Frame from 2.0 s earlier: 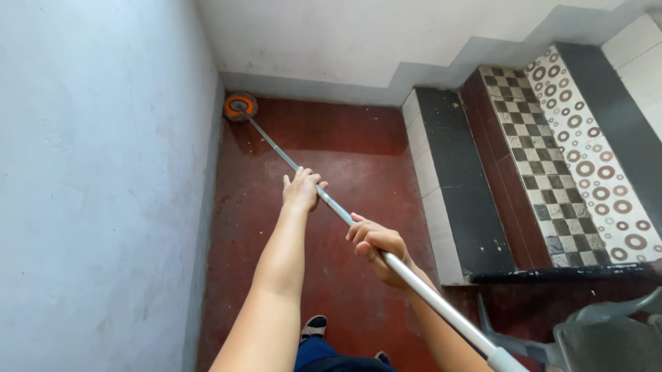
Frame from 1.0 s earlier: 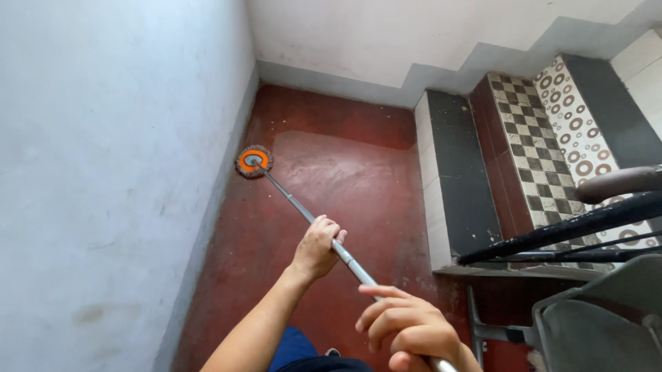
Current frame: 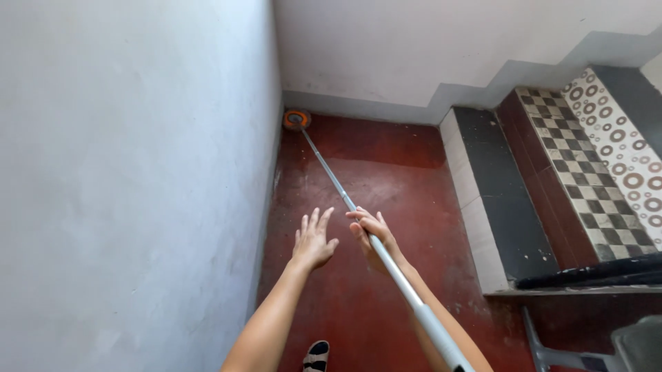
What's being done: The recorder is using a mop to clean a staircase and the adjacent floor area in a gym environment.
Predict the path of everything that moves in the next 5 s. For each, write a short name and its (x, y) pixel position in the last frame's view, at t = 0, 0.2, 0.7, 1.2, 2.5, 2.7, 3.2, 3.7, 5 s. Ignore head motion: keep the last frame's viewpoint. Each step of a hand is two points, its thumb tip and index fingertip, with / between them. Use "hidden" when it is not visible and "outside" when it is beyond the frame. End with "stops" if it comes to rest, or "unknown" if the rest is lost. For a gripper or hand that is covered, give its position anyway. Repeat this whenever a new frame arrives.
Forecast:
mop with round orange head and silver handle: (344, 196) (348, 201) (437, 322) outside outside outside (487, 334) outside (536, 273)
left hand: (335, 244)/(329, 211) (327, 260)/(320, 229) (431, 337)/(430, 298) outside outside outside (513, 350)/(497, 353) outside (556, 308)/(535, 316)
right hand: (350, 222)/(355, 235) (352, 220)/(356, 231) outside outside outside outside outside outside outside

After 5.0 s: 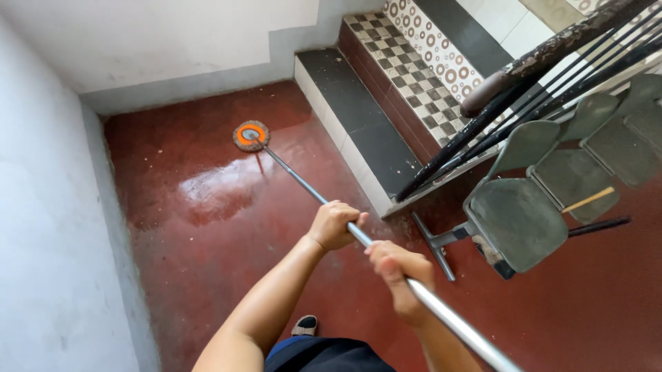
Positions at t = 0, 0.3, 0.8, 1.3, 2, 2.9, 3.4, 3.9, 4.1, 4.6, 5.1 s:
mop with round orange head and silver handle: (319, 196) (347, 200) (394, 183) (484, 198) (394, 108) (568, 218) (507, 182) (398, 118) (405, 121) (440, 199) (366, 243)
left hand: (363, 216)/(351, 231) (412, 227)/(390, 241) (433, 196)/(422, 210) (561, 215)/(543, 228) (410, 138)/(404, 145) (588, 252)/(584, 256) (529, 212)/(519, 219) (410, 151)/(403, 157) (420, 150)/(415, 157) (462, 201)/(455, 214) (378, 242)/(371, 247)
right hand: (384, 262)/(382, 282) (469, 280)/(465, 320) (487, 230)/(475, 240) (614, 276)/(620, 285) (437, 144)/(446, 155) outside (634, 247)/(629, 262) (446, 147)/(447, 163) (467, 149)/(466, 163) (617, 239)/(600, 238) (497, 281)/(503, 273)

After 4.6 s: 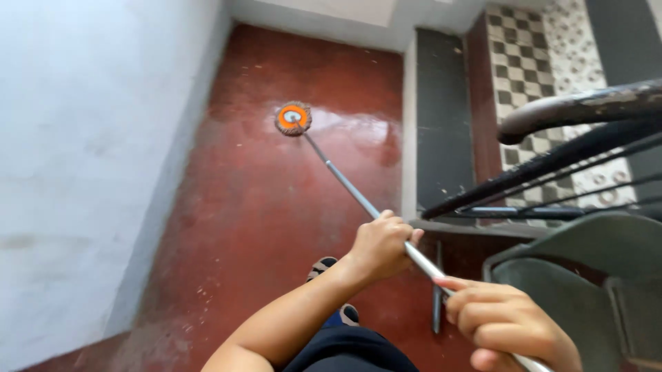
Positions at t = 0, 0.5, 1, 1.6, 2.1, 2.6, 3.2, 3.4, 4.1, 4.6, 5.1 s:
mop with round orange head and silver handle: (365, 204) (269, 199) (368, 229) (403, 249) (228, 188) (238, 161) (250, 98) (257, 97) (221, 242) (197, 350) (222, 247)
left hand: (416, 231)/(402, 241) (315, 221)/(305, 220) (403, 239)/(396, 240) (444, 264)/(433, 268) (288, 190)/(284, 201) (276, 187)/(280, 182) (282, 119)/(285, 116) (286, 112)/(290, 113) (268, 240)/(266, 235) (260, 323)/(242, 319) (267, 218)/(245, 219)
right hand: (474, 360)/(482, 354) (328, 309)/(354, 311) outside outside (298, 320)/(315, 321) (280, 196)/(258, 189) (287, 128)/(279, 104) (297, 119)/(280, 97) (281, 270)/(238, 239) (273, 362)/(219, 363) (280, 202)/(246, 215)

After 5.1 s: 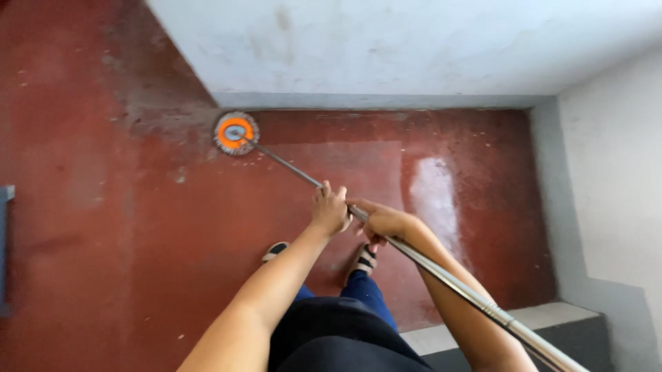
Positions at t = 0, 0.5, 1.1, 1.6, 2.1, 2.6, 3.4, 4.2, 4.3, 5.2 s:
mop with round orange head and silver handle: (313, 182) (459, 200) (431, 202) (246, 158) (232, 169) (375, 200) (432, 214) (206, 185) (217, 187) (484, 239)
left hand: (349, 214)/(343, 192) (483, 237)/(481, 231) (457, 237)/(452, 233) (288, 182)/(281, 177) (244, 183)/(239, 166) (412, 232)/(410, 219) (456, 249)/(455, 245) (256, 208)/(251, 192) (266, 209)/(263, 197) (520, 289)/(505, 275)
right hand: (374, 234)/(351, 198) (511, 274)/(495, 240) (495, 280)/(473, 242) (297, 211)/(288, 181) (244, 199)/(241, 174) (441, 251)/(413, 219) (502, 294)/(474, 250) (259, 220)/(241, 190) (275, 222)/(253, 191) (562, 332)/(536, 285)

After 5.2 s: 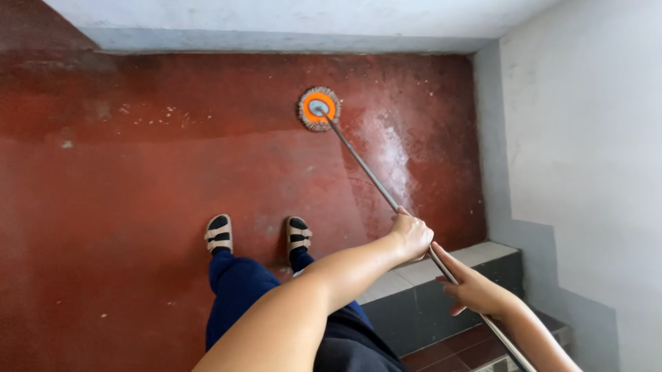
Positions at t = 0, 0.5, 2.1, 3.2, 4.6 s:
mop with round orange head and silver handle: (389, 198) (219, 187) (418, 199) (173, 270) (310, 370)
left hand: (424, 245)/(412, 232) (272, 218)/(270, 210) (446, 226)/(444, 224) (199, 244)/(199, 239) (289, 344)/(293, 337)
right hand: (446, 288)/(431, 243) (294, 252)/(261, 211) unknown

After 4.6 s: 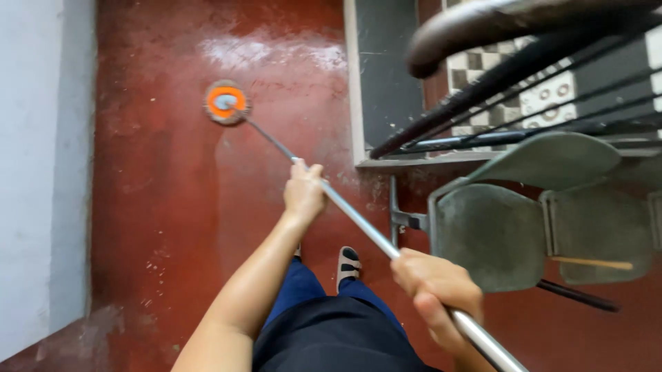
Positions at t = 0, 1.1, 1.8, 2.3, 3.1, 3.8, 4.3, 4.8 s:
mop with round orange head and silver handle: (294, 159) (441, 195) (285, 254) (281, 276) (393, 349) (349, 341) (405, 280) (406, 262)
left hand: (324, 181)/(319, 176) (417, 218)/(423, 211) (313, 248)/(312, 246) (301, 254)/(295, 247) (398, 317)/(390, 314) (358, 315)/(358, 311) (421, 314)/(436, 303) (353, 273)/(359, 243)
right hand: (414, 302)/(427, 319) outside outside outside outside outside unknown

